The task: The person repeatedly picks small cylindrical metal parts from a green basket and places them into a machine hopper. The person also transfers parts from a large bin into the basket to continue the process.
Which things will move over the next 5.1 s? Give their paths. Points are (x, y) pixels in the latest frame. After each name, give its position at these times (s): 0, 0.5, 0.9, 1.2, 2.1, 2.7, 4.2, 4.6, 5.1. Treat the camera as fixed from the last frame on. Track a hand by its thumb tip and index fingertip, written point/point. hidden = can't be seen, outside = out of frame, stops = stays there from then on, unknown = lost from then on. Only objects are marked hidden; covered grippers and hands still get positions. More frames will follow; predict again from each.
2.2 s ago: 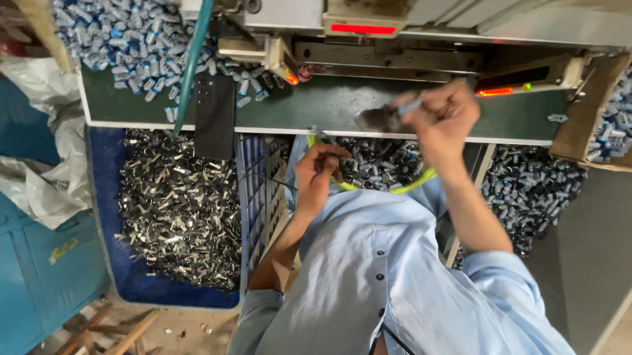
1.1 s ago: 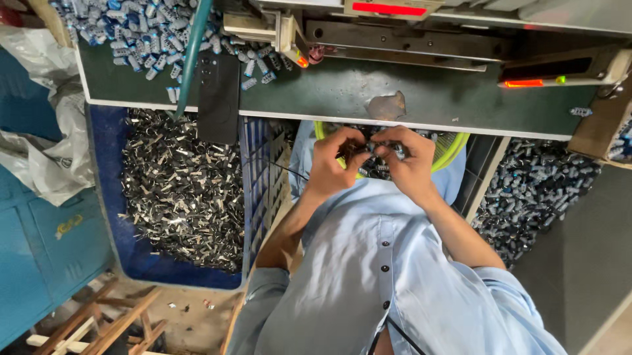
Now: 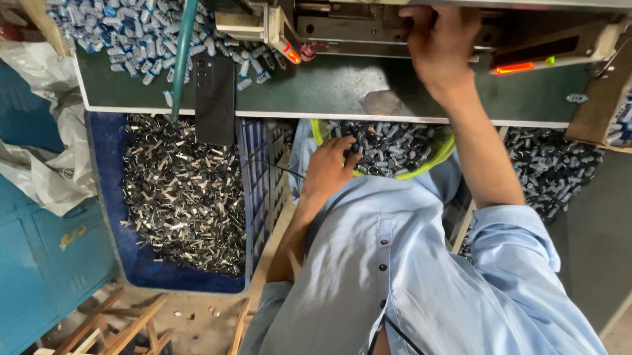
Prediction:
small grey and blue cylindrical part: hidden hidden hidden (380, 143) (395, 131) hidden hidden hidden hidden
left hand: (357, 156)/(353, 141) (355, 136)/(358, 131) (364, 174)/(370, 171) (366, 159)/(364, 141) (352, 153)/(349, 148) (355, 150)/(355, 160) (303, 185)/(311, 173) (364, 153)/(358, 148) (405, 135)/(395, 123)
right hand: (424, 17)/(426, 11) (418, 31)/(404, 28) (371, 150)/(366, 144) (385, 141)/(392, 137) (391, 134)/(402, 128) (422, 8)/(418, 4) (390, 127)/(411, 117) (427, 10)/(423, 5) (409, 26)/(396, 20)

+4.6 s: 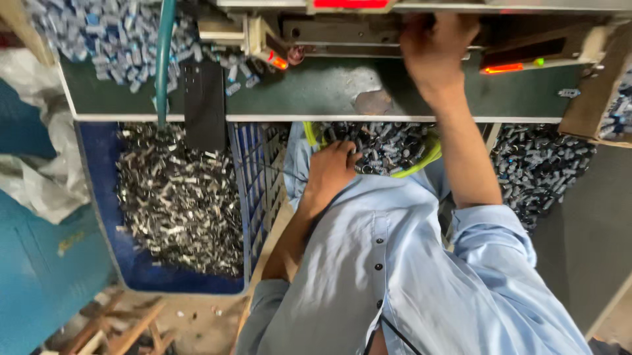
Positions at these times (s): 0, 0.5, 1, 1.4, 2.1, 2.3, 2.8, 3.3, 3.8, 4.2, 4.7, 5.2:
small grey and blue cylindrical part: hidden hidden hidden (377, 149) (372, 140) (402, 117) hidden hidden hidden hidden hidden hidden
small grey and blue cylindrical part: hidden hidden hidden hidden hidden hidden hidden hidden hidden (346, 136) (372, 101) hidden
thin metal strip: hidden hidden hidden hidden (359, 156) (338, 158) hidden hidden hidden hidden hidden hidden
left hand: (357, 153)/(352, 148) (398, 133)/(388, 121) (353, 166)/(369, 156) (356, 158)/(359, 150) (351, 164)/(349, 156) (326, 161)/(325, 155) (352, 165)/(343, 149) (347, 149)/(345, 139) (346, 149)/(335, 134) (334, 143)/(332, 136) (287, 128)/(288, 124) (339, 100)/(337, 96)
right hand: (415, 8)/(411, 4) (397, 25)/(384, 20) (376, 152)/(370, 140) (385, 144)/(392, 138) (373, 139)/(389, 130) (395, 122)/(412, 110) (364, 157)/(374, 155) (584, 102)/(605, 103) (355, 150)/(354, 146) (351, 146)/(360, 133) (377, 106)/(384, 105) (410, 9)/(410, 3)

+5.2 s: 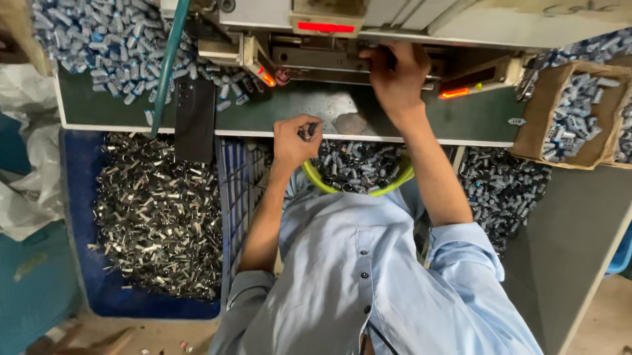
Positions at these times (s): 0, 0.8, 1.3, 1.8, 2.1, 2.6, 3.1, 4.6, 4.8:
small grey and blue cylindrical part: hidden hidden hidden hidden hidden (345, 174) (357, 168) hidden hidden
left hand: (319, 125)/(317, 121) (305, 159)/(303, 153) (273, 170)/(295, 179) (293, 171)/(298, 175) (307, 167)/(303, 161) (331, 180)/(330, 182) (335, 181)/(331, 179) (324, 184)/(330, 174) (305, 196)/(297, 194)
right hand: (381, 49)/(380, 44) (366, 150)/(356, 148) (335, 162)/(335, 151) (320, 167)/(314, 153) (319, 172)/(314, 162) (348, 177)/(350, 160) (359, 162)/(376, 159) (345, 169)/(354, 160) (352, 164)/(359, 156)

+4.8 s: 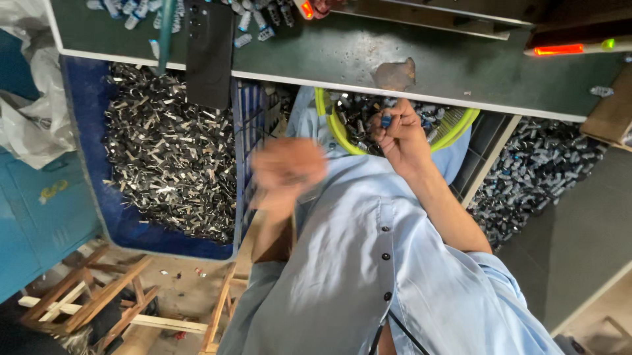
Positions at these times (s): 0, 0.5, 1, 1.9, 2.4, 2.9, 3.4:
small grey and blue cylindrical part: hidden hidden hidden (404, 138) (417, 118) hidden hidden
left hand: (332, 156)/(323, 153) (334, 149)/(326, 144) (344, 139)/(351, 133) (394, 138)/(393, 127) (373, 138)/(378, 120) (336, 126)/(340, 125) (333, 122)/(331, 124)

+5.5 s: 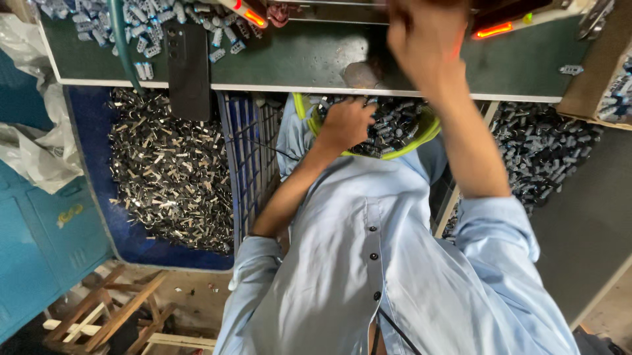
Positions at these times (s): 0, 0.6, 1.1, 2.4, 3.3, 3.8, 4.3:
left hand: (377, 115)/(378, 105) (365, 135)/(363, 120) (362, 134)/(361, 124) (303, 136)/(321, 142) (310, 172)/(310, 162) (348, 132)/(340, 126) (352, 131)/(356, 114)
right hand: (402, 33)/(395, 22) (377, 127)/(376, 120) (374, 131)/(385, 118) unknown

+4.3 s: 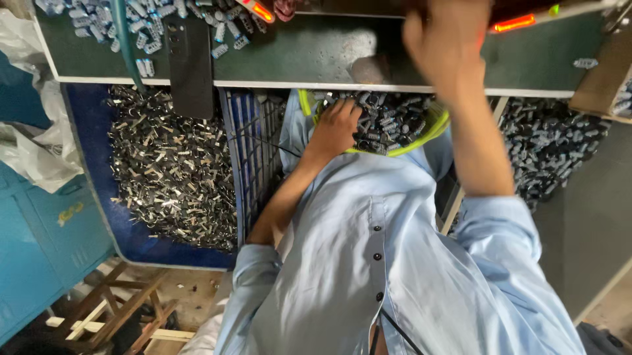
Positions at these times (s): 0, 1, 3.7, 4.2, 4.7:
left hand: (357, 127)/(361, 110) (371, 135)/(378, 121) (402, 134)/(402, 127) (315, 325)/(321, 308) (305, 176)/(290, 164)
right hand: (416, 31)/(411, 28) (377, 141)/(373, 123) unknown

